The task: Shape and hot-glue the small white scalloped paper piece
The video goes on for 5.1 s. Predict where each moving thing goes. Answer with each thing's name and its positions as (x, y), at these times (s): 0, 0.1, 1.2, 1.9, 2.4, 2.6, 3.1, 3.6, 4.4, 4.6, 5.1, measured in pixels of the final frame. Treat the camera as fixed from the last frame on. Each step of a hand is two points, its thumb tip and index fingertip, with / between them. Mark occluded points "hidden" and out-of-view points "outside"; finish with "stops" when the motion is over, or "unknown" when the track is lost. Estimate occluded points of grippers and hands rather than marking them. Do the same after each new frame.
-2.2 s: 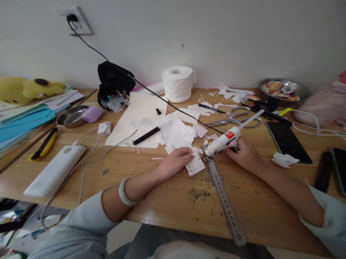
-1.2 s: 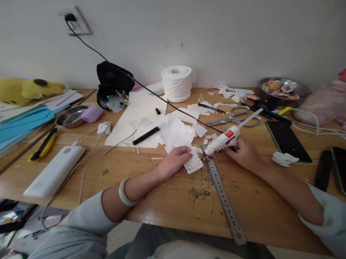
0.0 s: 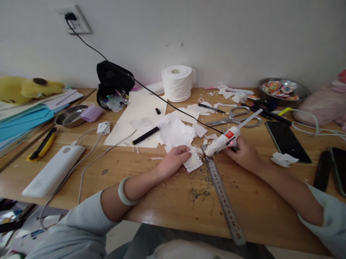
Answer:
white hot glue gun: (224, 140) (224, 140) (225, 140) (224, 140) (224, 140) (224, 140) (234, 119) (220, 121) (216, 122) stops
steel ruler: (223, 197) (223, 197) (223, 197) (223, 197) (223, 197) (223, 197) (223, 197) (223, 197) (229, 177) stops
small white scalloped paper piece: (192, 162) (192, 162) (192, 160) (191, 159) (191, 159) (191, 158) (197, 168) stops
left hand: (195, 154)/(191, 158) (195, 154)/(191, 158) (194, 152)/(191, 157) (195, 152)/(191, 156) (195, 152)/(191, 156) (194, 152)/(191, 156) (199, 159)/(196, 164) (196, 165)/(196, 163) (198, 182)/(196, 179) stops
right hand: (226, 147)/(230, 146) (226, 147)/(230, 146) (225, 147)/(230, 146) (225, 146)/(230, 146) (225, 146)/(230, 146) (226, 147)/(230, 146) (228, 131)/(233, 131) (227, 129)/(228, 121) (224, 177)/(233, 180) (225, 178)/(234, 180) (223, 175)/(233, 184)

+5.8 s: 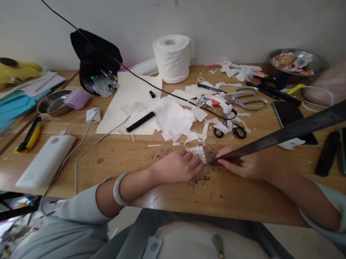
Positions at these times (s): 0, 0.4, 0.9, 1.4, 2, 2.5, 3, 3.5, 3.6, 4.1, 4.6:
steel ruler: (276, 137) (250, 116) (239, 117) (239, 117) (238, 116) (236, 116) (236, 117) (235, 114) (235, 114) (234, 115) (239, 115)
right hand: (222, 161)/(215, 161) (213, 157)/(207, 159) (210, 155)/(209, 158) (209, 155)/(209, 156) (208, 154)/(209, 157) (209, 153)/(211, 155) (209, 154)/(210, 157) (208, 154)/(208, 158) (208, 154)/(208, 157) (209, 152)/(210, 154) (209, 150)/(211, 153)

